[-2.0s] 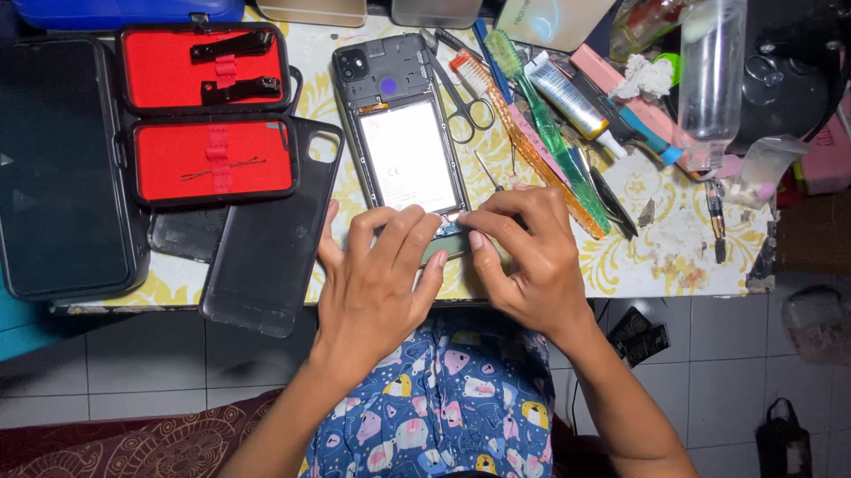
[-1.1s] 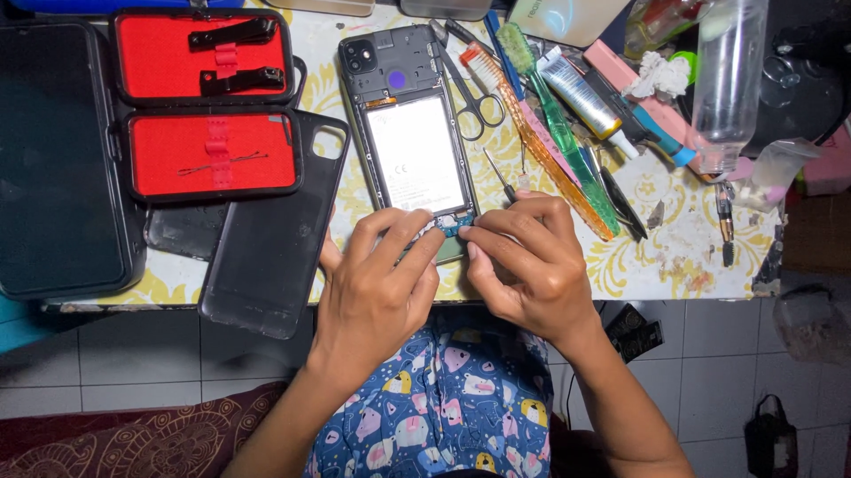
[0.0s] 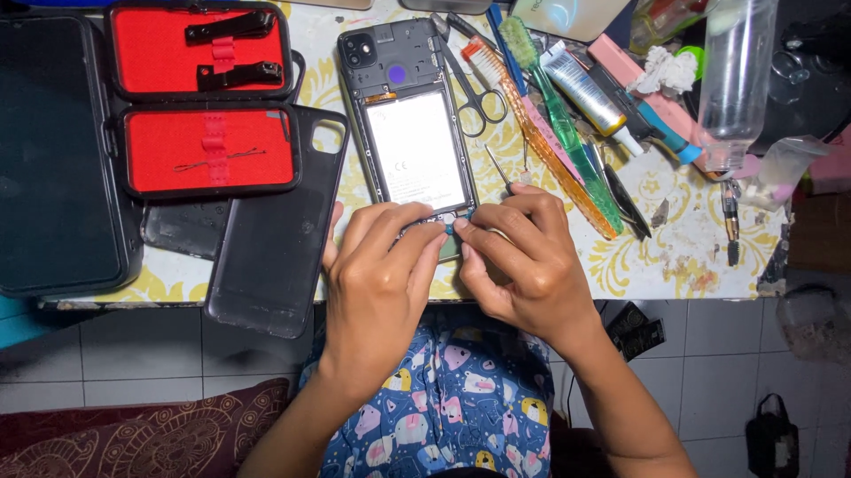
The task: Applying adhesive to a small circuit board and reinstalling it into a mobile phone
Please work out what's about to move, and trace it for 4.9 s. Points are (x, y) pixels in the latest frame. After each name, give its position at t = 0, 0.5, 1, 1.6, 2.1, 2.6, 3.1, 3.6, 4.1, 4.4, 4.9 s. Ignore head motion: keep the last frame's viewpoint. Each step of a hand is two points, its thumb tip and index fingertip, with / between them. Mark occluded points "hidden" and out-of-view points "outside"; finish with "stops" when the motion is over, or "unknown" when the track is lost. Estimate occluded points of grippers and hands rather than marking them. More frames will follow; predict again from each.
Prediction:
left hand: (442, 236)/(442, 234) (440, 238)/(442, 237) (438, 247)/(441, 237) (439, 243)/(439, 237) (438, 243)/(440, 235) (438, 248)/(441, 239) (436, 250)/(445, 233) (438, 248)/(447, 231) (432, 246)/(442, 227) (433, 248)/(443, 228) (432, 254)/(445, 231)
right hand: (466, 239)/(456, 231) (466, 241)/(455, 231) (492, 236)/(471, 230) (485, 239)/(468, 230) (461, 235)/(463, 229) (489, 244)/(468, 232) (487, 247)/(464, 228) (488, 260)/(468, 229) (530, 247)/(512, 232) (674, 207)/(667, 198) (530, 222)/(532, 202)

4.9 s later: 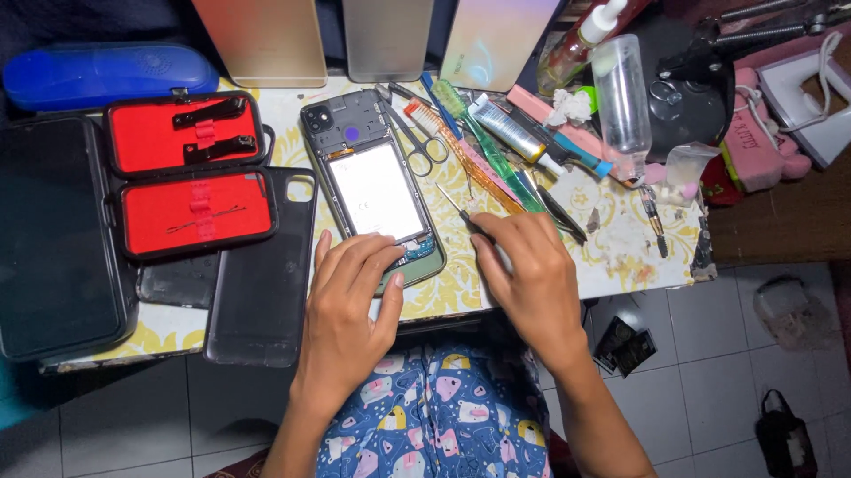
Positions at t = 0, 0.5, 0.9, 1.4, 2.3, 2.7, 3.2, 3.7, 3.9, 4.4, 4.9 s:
small black screwdriver: (465, 216) (498, 215) (479, 227) (473, 233) (466, 231) (468, 230) (470, 228) (466, 229) (466, 228) (467, 229) (496, 221)
right hand: (476, 238)/(474, 220) (484, 261)/(489, 219) (471, 225)/(483, 220) (453, 231)/(478, 215) (450, 227)/(473, 216) (452, 227)/(473, 215) (454, 225)/(473, 213) (449, 227)/(469, 217) (450, 225)/(471, 215) (451, 227)/(471, 218) (483, 214)/(511, 208)

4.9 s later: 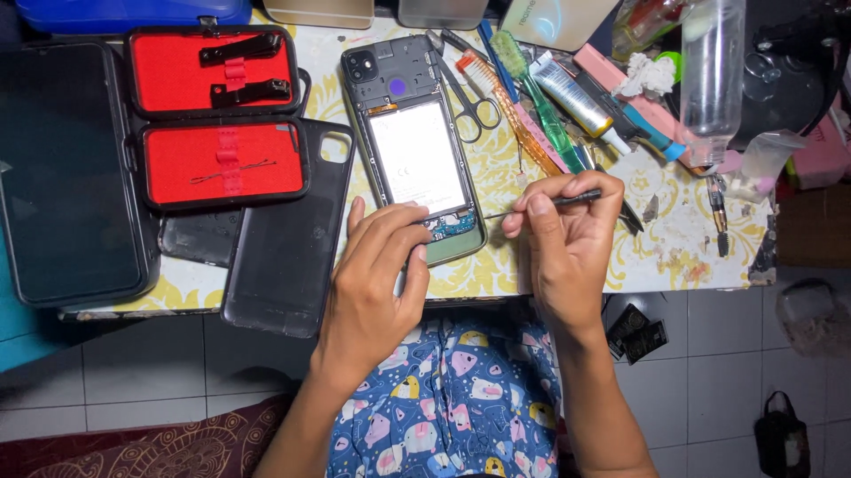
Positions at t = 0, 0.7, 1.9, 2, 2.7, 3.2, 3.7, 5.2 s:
small black screwdriver: (548, 203) (551, 190) (502, 179) (500, 176) (500, 167) (514, 172) (514, 172) (533, 207)
left hand: (424, 245)/(434, 237) (423, 258)/(434, 242) (419, 247)/(411, 250) (418, 243)/(407, 242) (419, 223)/(407, 217) (427, 238)/(430, 223) (430, 236)/(431, 216) (427, 244)/(437, 228)
right hand: (539, 195)/(571, 191) (580, 205)/(562, 185) (520, 212)/(506, 193) (518, 210)/(505, 193) (526, 209)/(507, 187) (544, 205)/(535, 196) (539, 213)/(520, 201) (555, 211)/(527, 193)

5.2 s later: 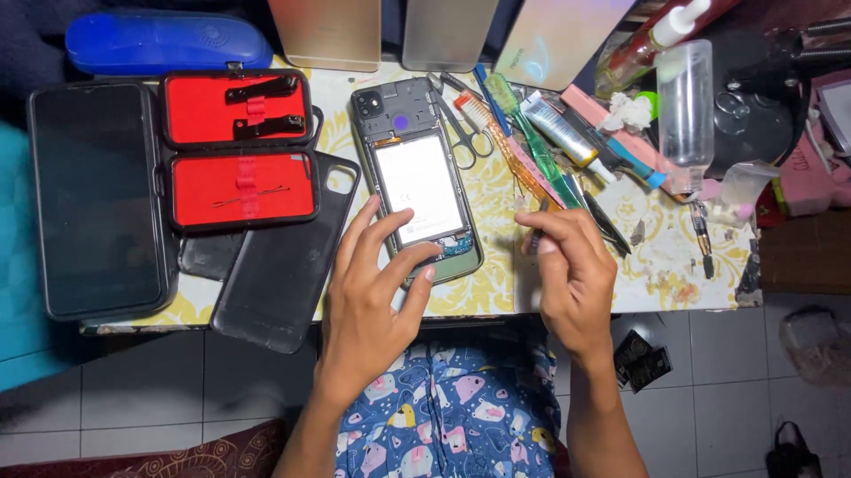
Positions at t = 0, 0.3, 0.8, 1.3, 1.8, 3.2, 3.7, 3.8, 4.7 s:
small black screwdriver: (528, 232) (525, 249) (516, 243) (510, 248) (511, 249) (507, 241) (506, 240) (505, 239) (540, 226)
right hand: (548, 236)/(521, 219) (530, 259)/(515, 236) (504, 238)/(523, 236) (493, 243)/(514, 238) (489, 243)/(511, 240) (489, 237)/(508, 235) (488, 236)/(508, 234) (490, 235)/(508, 233) (531, 224)/(551, 222)

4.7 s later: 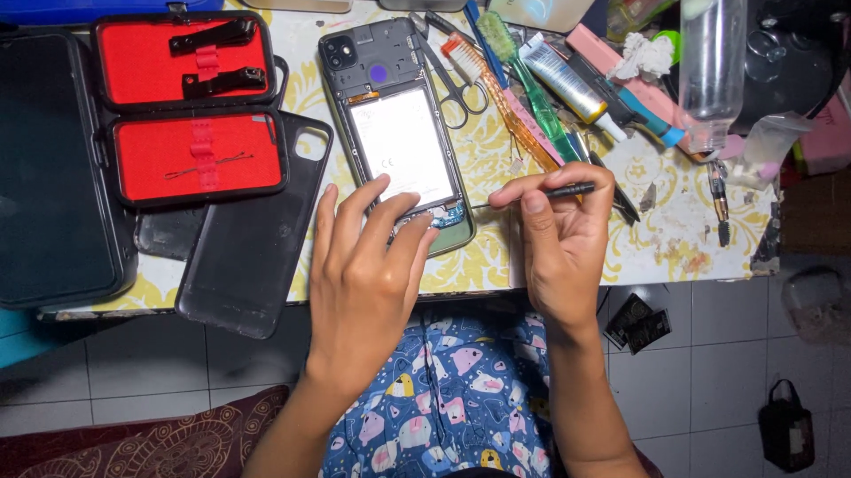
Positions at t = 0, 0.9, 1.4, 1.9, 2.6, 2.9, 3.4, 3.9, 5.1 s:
small blue circuit board: (444, 214) (441, 218) (467, 205) (467, 212) (466, 220) (467, 222) (476, 226) (473, 250) (474, 248)
small black screwdriver: (543, 194) (510, 256) (543, 232) (546, 235) (548, 243) (552, 235) (555, 245) (560, 287) (559, 286)
left hand: (429, 228)/(425, 221) (429, 222)/(427, 214) (454, 204)/(456, 192) (455, 211)/(462, 200) (453, 214)/(458, 213) (454, 216)/(459, 215) (464, 223)/(468, 222) (466, 256)/(442, 237) (473, 266)/(431, 244)
right hand: (532, 193)/(554, 189) (466, 217)/(455, 204) (482, 206)/(487, 186) (478, 213)/(482, 202) (475, 224)/(481, 215) (476, 226)/(482, 217) (485, 219)/(491, 223) (505, 240)/(507, 259) (511, 239)/(511, 253)

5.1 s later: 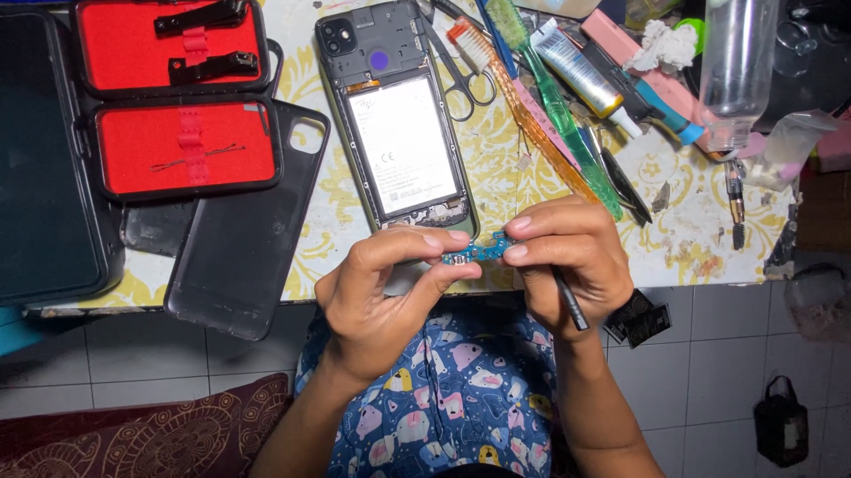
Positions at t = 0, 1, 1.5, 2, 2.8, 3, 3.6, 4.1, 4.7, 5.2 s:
small blue circuit board: (476, 251) (462, 251) (461, 255) (461, 260) (462, 263) (461, 265) (461, 270) (462, 269) (501, 294) (493, 293)
small black screwdriver: (565, 293) (552, 256) (552, 264) (551, 267) (550, 270) (550, 270) (556, 271) (554, 266) (584, 297) (576, 297)
left hand: (475, 271)/(431, 248) (461, 258)/(455, 222) (455, 265)/(444, 238) (456, 270)/(459, 247) (456, 273)/(461, 255) (455, 274)/(461, 259) (453, 282)/(460, 263) (454, 282)/(461, 263) (488, 299)/(488, 294) (482, 299)/(490, 285)
right hand: (516, 242)/(515, 256) (489, 250)/(484, 240) (489, 252)/(496, 242) (487, 257)/(496, 252) (487, 260)/(495, 252) (485, 262)/(493, 253) (482, 271)/(487, 261) (482, 272)/(489, 261) (514, 297)/(519, 290) (506, 298)/(509, 289)

